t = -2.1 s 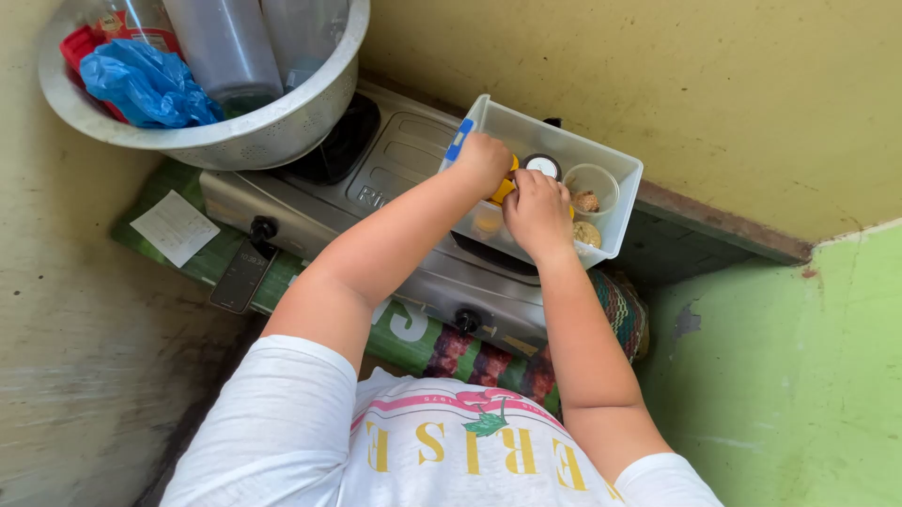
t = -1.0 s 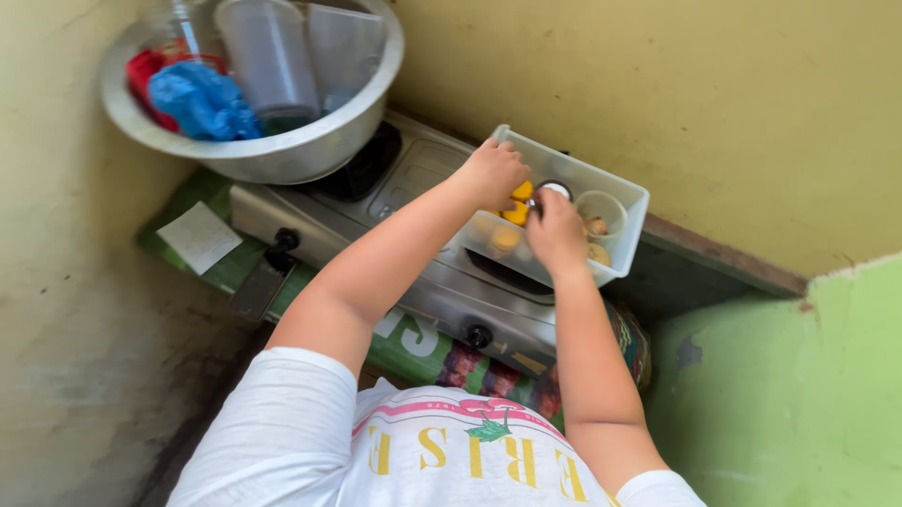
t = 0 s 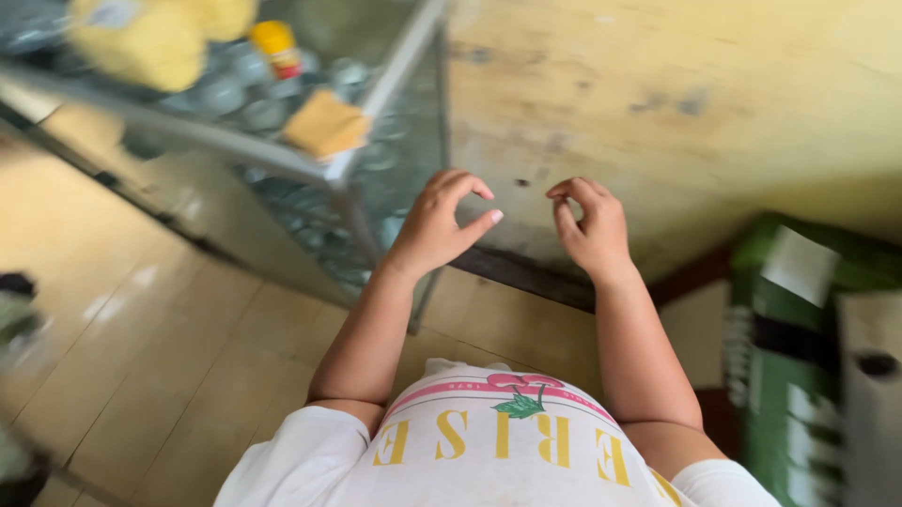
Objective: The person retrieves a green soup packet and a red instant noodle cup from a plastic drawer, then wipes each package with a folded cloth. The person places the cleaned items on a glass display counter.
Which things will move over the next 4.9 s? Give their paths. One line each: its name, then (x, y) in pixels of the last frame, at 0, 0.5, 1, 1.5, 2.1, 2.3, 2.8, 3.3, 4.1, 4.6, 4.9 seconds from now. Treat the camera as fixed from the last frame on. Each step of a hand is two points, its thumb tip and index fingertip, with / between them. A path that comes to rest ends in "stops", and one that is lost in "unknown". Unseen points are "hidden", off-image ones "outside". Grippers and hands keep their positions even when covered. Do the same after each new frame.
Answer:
spice bottle with yellow cap and red label: (278, 49) (278, 49) (278, 49) (275, 101) (255, 140) (281, 157) (476, 179) (804, 283) outside outside outside
left hand: (494, 217)/(488, 200) (302, 213)/(271, 193) (276, 127)/(229, 73) (298, 119)/(279, 79) (292, 151)/(235, 99) (313, 174)/(260, 119) (488, 202)/(474, 139) (779, 317)/(821, 261) outside outside outside
right hand: (561, 202)/(549, 199) (347, 171)/(351, 155) (306, 94)/(315, 91) (311, 103)/(297, 94) (303, 110)/(302, 104) (320, 125)/(325, 119) (514, 137)/(514, 138) (866, 271)/(864, 287) outside outside outside

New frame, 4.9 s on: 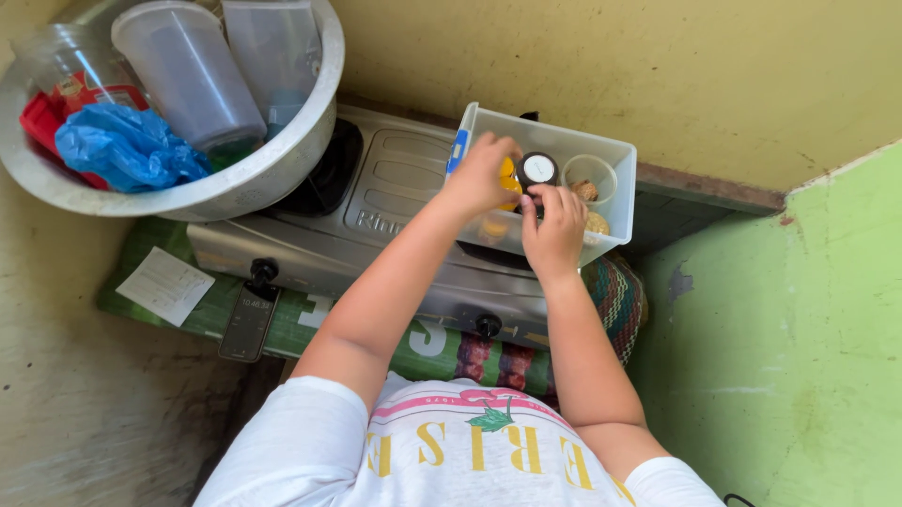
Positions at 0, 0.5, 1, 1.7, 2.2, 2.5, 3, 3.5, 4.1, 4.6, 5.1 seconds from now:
translucent plastic drawer of spice jars: (543, 183) (557, 195) (555, 192) (590, 244) outside outside outside outside outside outside outside
spice bottle with yellow cap and red label: (507, 179) (520, 201) (535, 208) (577, 271) outside outside outside outside outside outside outside
left hand: (517, 201)/(516, 159) (479, 196)/(461, 149) (510, 238)/(473, 190) (497, 281)/(499, 235) outside outside outside outside outside outside outside
right hand: (520, 197)/(529, 193) (496, 245)/(561, 230) (482, 245)/(559, 240) (525, 305)/(587, 304) outside outside outside outside outside outside outside

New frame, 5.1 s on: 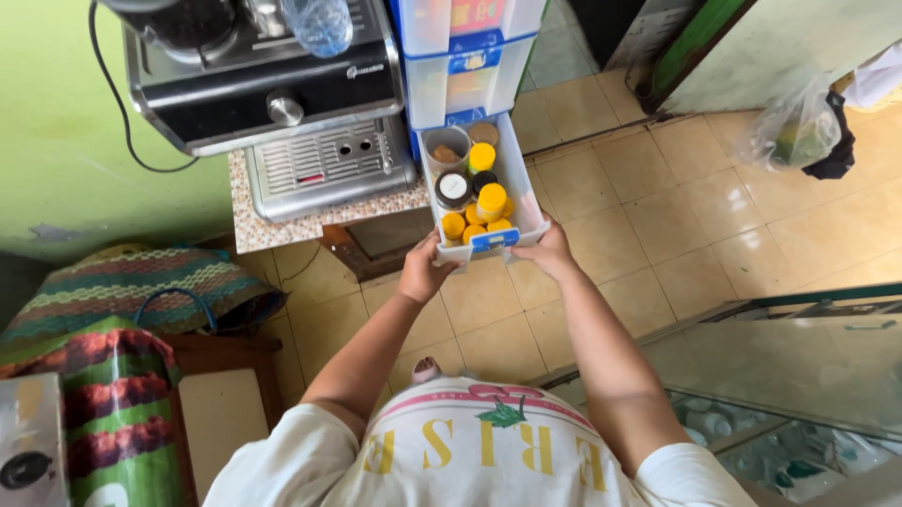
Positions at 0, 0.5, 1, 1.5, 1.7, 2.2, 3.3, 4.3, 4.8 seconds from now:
translucent plastic drawer of spice jars: (476, 186) (495, 152) (503, 134) (502, 118) (479, 114) stops
spice bottle with yellow cap and red label: (492, 201) (503, 157) hidden hidden hidden hidden hidden hidden hidden
translucent plastic drawer of seasoning packets: (468, 82) (468, 82) (468, 82) (468, 82) (492, 98) (506, 103) (515, 127) (470, 165) (304, 298)
green Sajiku soup packet: hidden hidden hidden hidden hidden hidden (497, 91) (475, 127) (300, 256)
left hand: (467, 264)/(447, 243) (467, 216)/(445, 167) (467, 165)/(441, 120) (476, 132)/(434, 101) (480, 115)/(428, 106) (491, 154)/(451, 140) (498, 214)/(457, 172) (419, 207)/(375, 191) (239, 358)/(182, 342)
right hand: (504, 252)/(522, 220) (517, 200)/(558, 155) (509, 160)/(545, 114) (499, 135)/(536, 82) (502, 109)/(557, 45) (614, 73)/(580, 32) (568, 177)/(572, 122) (565, 139)/(579, 120) (333, 208)/(338, 200)

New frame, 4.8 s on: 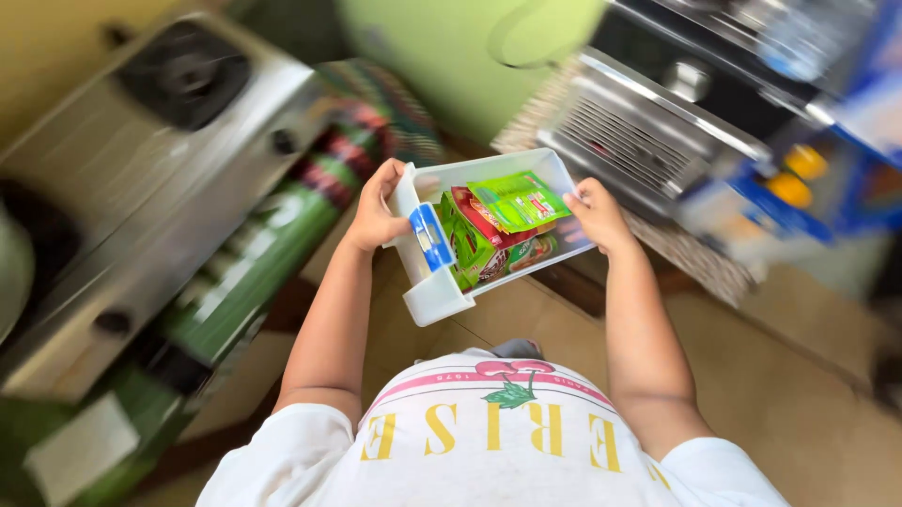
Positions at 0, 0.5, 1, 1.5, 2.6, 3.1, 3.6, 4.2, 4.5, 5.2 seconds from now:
translucent plastic drawer of seasoning packets: (489, 230) (232, 158) (99, 97) (70, 69) outside outside hidden hidden hidden hidden
green Sajiku soup packet: (519, 201) (264, 124) (127, 67) (96, 45) outside outside outside outside outside outside
left hand: (429, 221)/(414, 177) (94, 216)/(91, 201) (29, 170)/outside (2, 134)/outside outside outside outside outside outside outside
right hand: (565, 195)/(572, 194) (337, 93)/(347, 94) (198, 47)/(206, 42) (161, 27)/(171, 23) outside outside outside outside outside outside

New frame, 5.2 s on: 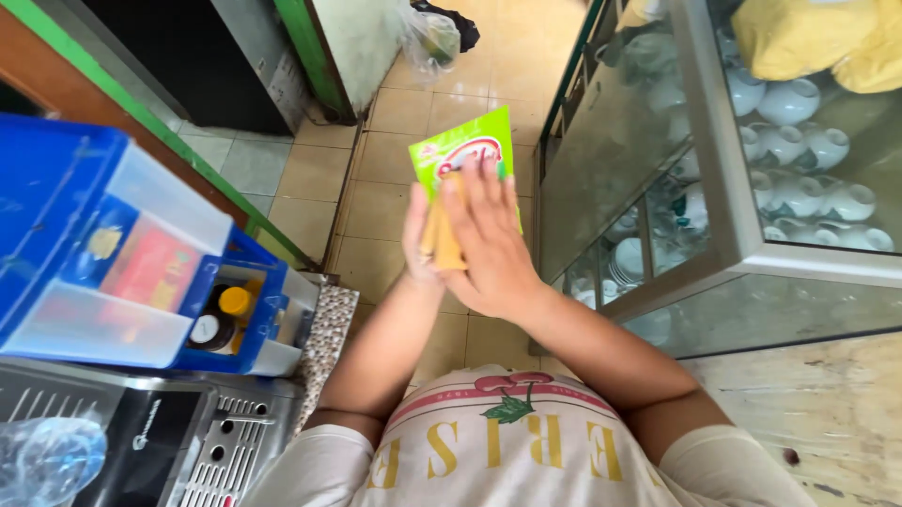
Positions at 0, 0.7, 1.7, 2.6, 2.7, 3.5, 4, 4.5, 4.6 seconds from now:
green Sajiku soup packet: (467, 172) (484, 249) (623, 313) (615, 206) (606, 232) (724, 311) outside outside outside
folded tan cloth: (447, 225) (497, 190) (720, 237) (572, 213) (633, 188) (801, 325) (847, 475) outside outside
left hand: (454, 197)/(485, 175) (492, 232)/(537, 226) (643, 274)/(680, 284) (571, 227)/(603, 192) (582, 178)/(633, 181) (691, 262)/(765, 303) outside outside outside
right hand: (430, 266)/(448, 184) (481, 235)/(485, 167) (691, 254)/(751, 208) (535, 245)/(562, 188) (611, 221)/(647, 163) (766, 330)/(845, 312) (762, 446)/(857, 441) outside outside

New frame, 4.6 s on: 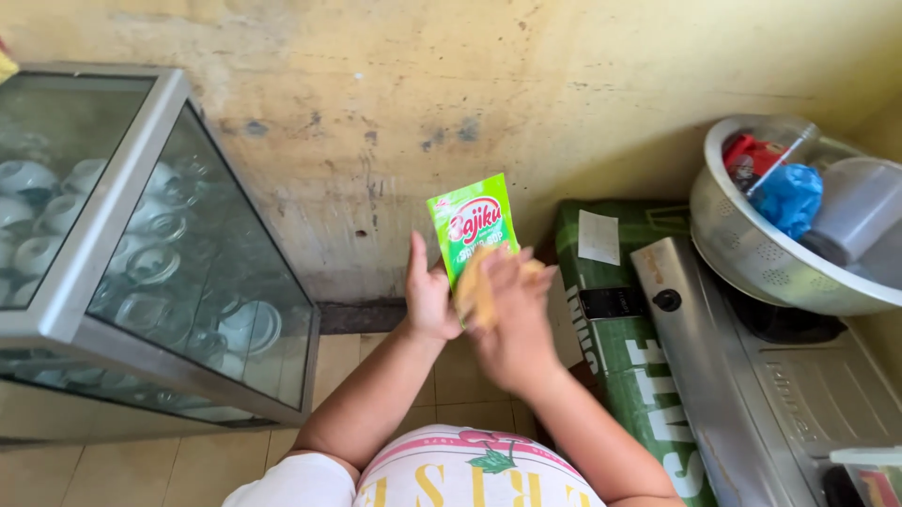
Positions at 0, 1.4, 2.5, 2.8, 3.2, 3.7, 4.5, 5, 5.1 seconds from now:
green Sajiku soup packet: (475, 239) (568, 265) (475, 218) (488, 255) (503, 225) (490, 234) (507, 244) (430, 305) (419, 304)
folded tan cloth: (483, 286) (617, 222) (482, 275) (513, 229) (468, 251) (531, 221) (521, 238) (435, 218) (415, 211)
left hand: (415, 234)/(472, 227) (536, 222)/(608, 235) (444, 219)/(490, 215) (440, 233)/(500, 231) (426, 219)/(489, 211) (461, 240)/(500, 216) (509, 254)/(500, 202) (387, 283)/(442, 265) (366, 280)/(432, 263)
right hand: (471, 319)/(482, 263) (591, 264)/(666, 186) (461, 318)/(459, 269) (486, 275)/(517, 214) (445, 299)/(438, 242) (523, 247)/(531, 199) (520, 263)/(530, 214) (417, 242)/(428, 182) (402, 237)/(406, 178)

